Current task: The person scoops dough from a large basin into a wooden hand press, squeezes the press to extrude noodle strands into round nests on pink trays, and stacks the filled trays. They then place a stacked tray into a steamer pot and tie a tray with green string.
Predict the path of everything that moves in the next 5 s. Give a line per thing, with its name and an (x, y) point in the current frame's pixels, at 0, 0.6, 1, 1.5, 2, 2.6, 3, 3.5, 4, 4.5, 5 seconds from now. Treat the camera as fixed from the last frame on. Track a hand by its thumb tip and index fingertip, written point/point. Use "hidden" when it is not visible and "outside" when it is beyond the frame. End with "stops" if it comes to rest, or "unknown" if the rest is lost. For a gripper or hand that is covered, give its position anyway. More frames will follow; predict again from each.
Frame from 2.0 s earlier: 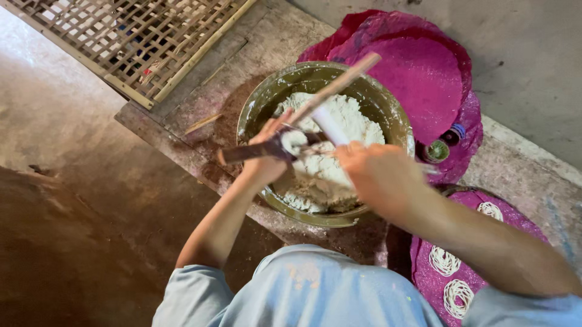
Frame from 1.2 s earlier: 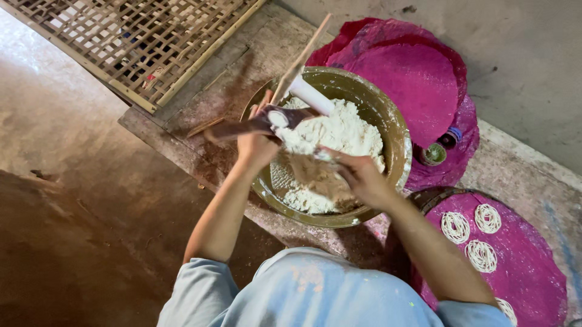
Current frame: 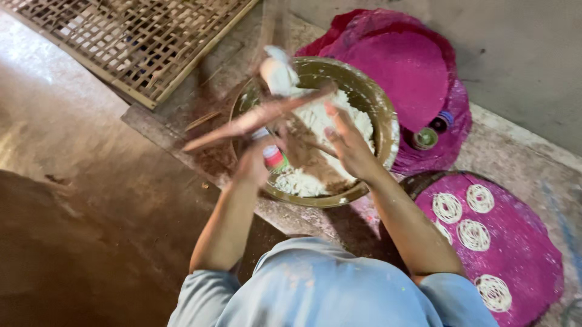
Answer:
wooden noodle press: (271, 102) (448, 268) (487, 263) outside (569, 312) (516, 293) (516, 288) (515, 284) (535, 287) (547, 282) (540, 263)
pink-lined tray of noodle nests: (484, 247) (484, 247) (484, 247) (453, 239) (450, 234) (464, 240) stops
left hand: (279, 144)/(281, 138) (439, 294)/(448, 263) (475, 289)/(497, 268) (389, 258)/(379, 229) (432, 188)/(438, 174) (469, 212)/(489, 215) (471, 205)/(490, 216) (477, 204)/(502, 215) (462, 280)/(466, 248) (506, 189)/(528, 208) (498, 181)/(512, 198)
right hand: (331, 135)/(330, 106) (500, 315)/(535, 319) outside/(534, 270) outside outside outside outside outside outside outside (581, 303)/outside

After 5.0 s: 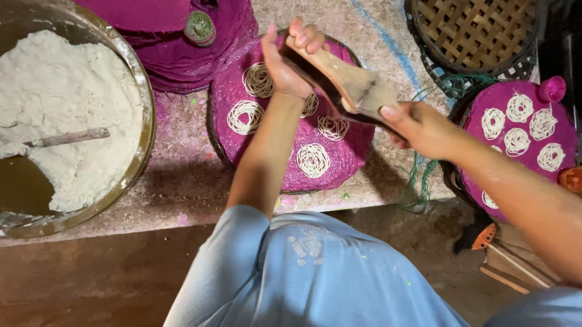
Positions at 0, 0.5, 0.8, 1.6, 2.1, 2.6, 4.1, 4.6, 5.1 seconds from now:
wooden noodle press: (353, 91) (361, 88) (377, 82) (383, 55) (389, 60) (394, 64) stops
pink-lined tray of noodle nests: (291, 113) (291, 113) (291, 113) (287, 114) (369, 91) (529, 138) (507, 144) stops
green string sling: (418, 182) (418, 182) (418, 182) (418, 182) (418, 182) (418, 182) (413, 146) outside outside
left hand: (272, 29)/(292, 41) (292, 27)/(322, 35) (320, 72)/(330, 82) (216, 148)/(224, 138) (270, 100)/(277, 90) (472, 83)/(476, 89) (364, 128)/(355, 122) (377, 128)/(368, 125) (573, 16)/outside
right hand: (388, 110)/(394, 137) (396, 107)/(401, 132) (402, 107)/(400, 124) (385, 85)/(393, 77) (452, 125)/(454, 114) (566, 199)/(571, 193) (535, 186)/(524, 183) outside outside

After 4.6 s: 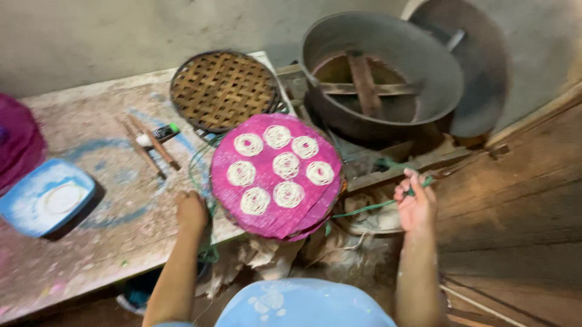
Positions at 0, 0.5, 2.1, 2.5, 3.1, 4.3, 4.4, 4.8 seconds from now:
pink-lined tray of noodle nests: (276, 174) (276, 174) (360, 64) (361, 83) (362, 84) hidden hidden hidden
pink-lined noodle tray stack with spacer cups: hidden hidden (372, 121) (366, 137) (375, 135) hidden hidden hidden
green string sling: (364, 209) (343, 196) (448, 60) (462, 76) (299, 101) stops
large metal pot lid: (473, 68) (473, 68) (473, 68) (473, 68) (442, 76) (375, 69) (371, 70) (366, 75)
left hand: (200, 196)/(194, 195) (133, 83)/(140, 68) (236, 43)/(229, 39) unknown
right hand: (417, 179)/(409, 175) (379, 149)/(372, 148) unknown

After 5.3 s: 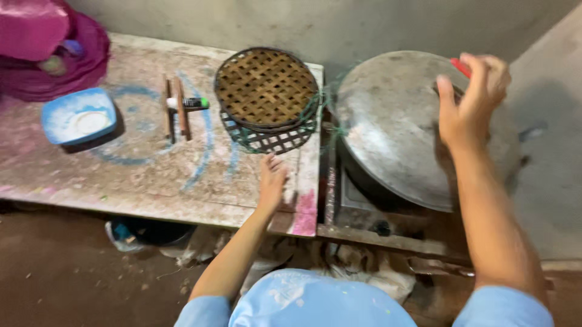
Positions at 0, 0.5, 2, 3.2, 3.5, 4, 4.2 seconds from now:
large metal pot lid: (423, 129) (413, 137) hidden hidden hidden hidden hidden
round woven bamboo tray: (266, 87) (266, 87) (237, 82) (45, 104) (34, 103) stops
round pink mesh liner: (32, 27) (32, 27) (32, 27) (27, 25) (30, 6) (41, 38) (69, 94)
left hand: (285, 167)/(273, 154) (185, 276)/(171, 267) (42, 198)/(45, 187) (53, 62)/(58, 63) outside (58, 76)/(58, 63) (84, 150)/(88, 139)
right hand: (438, 91)/(455, 72) (261, 235)/(259, 221) (266, 106)/(263, 111) (167, 167)/(174, 162) (192, 158)/(202, 152) (194, 136)/(213, 122) (196, 144)/(215, 134)

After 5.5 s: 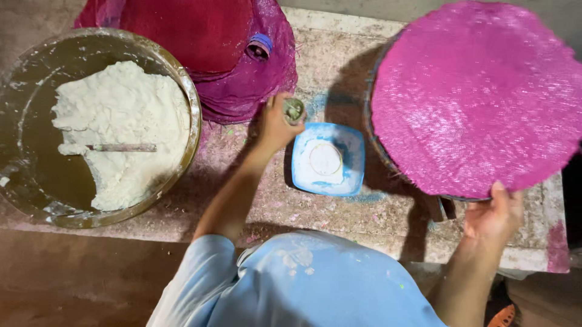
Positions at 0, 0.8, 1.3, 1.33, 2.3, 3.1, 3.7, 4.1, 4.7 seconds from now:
wooden noodle press: (440, 209) (440, 209) (440, 209) (440, 209) (431, 166) (302, 181) (286, 182) (298, 167) (305, 152)
round woven bamboo tray: (468, 107) (428, 111) (414, 107) (410, 109) (331, 159) (325, 161) stops
round pink mesh liner: (477, 98) (436, 107) (421, 101) (416, 102) (337, 152) (331, 156) stops
small green cup: (293, 110) (326, 162) (326, 162) (326, 162) hidden hidden hidden hidden hidden
small blue cup: (260, 46) (265, 49) (309, 136) (307, 138) hidden hidden hidden hidden hidden
left hand: (301, 121)/(290, 94) (263, 59)/(256, 43) (310, 144)/(303, 134) (308, 143)/(303, 135) (268, 161)/(255, 145) (226, 125)/(250, 136) (217, 126)/(242, 138) (239, 118)/(265, 124) (273, 171)/(275, 151)
right hand: (493, 184)/(504, 167) (472, 180)/(476, 165) (457, 173)/(465, 157) (452, 173)/(460, 158) (430, 193)/(457, 180) (348, 175)/(359, 197) (334, 173)/(345, 190) (343, 162)/(351, 173) (348, 154)/(343, 161)

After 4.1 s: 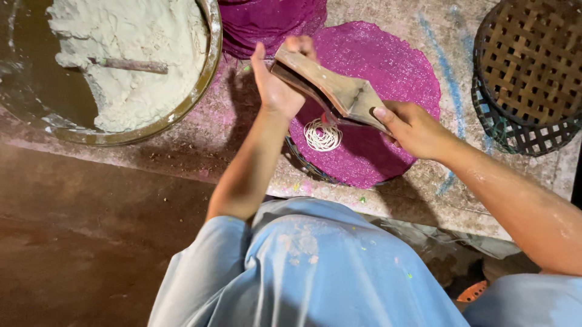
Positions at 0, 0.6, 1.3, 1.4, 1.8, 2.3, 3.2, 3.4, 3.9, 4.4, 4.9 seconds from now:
wooden noodle press: (344, 96) (353, 82) (327, 59) (323, 53) (334, 47) (347, 32) (350, 217) (338, 239) (179, 121) (84, 61) (90, 66)
left hand: (269, 48)/(298, 58) (299, 112)/(307, 89) (239, 20)/(270, 38) (233, 12)/(266, 31) (253, 9)/(279, 21) (304, 64)/(314, 52) (353, 164)/(339, 172) (340, 211)/(329, 212) (136, 149)/(154, 144) (125, 105)/(132, 84) (128, 105)/(122, 80)
right hand: (378, 110)/(380, 126) (384, 103)/(372, 113) (361, 66)/(374, 91) (359, 61)/(370, 86) (371, 57)/(383, 79) (378, 48)/(382, 67) (403, 156)/(422, 124) (386, 207)/(393, 173) (280, 51)/(288, 44) (351, 130)/(346, 120) (348, 141)/(351, 135)

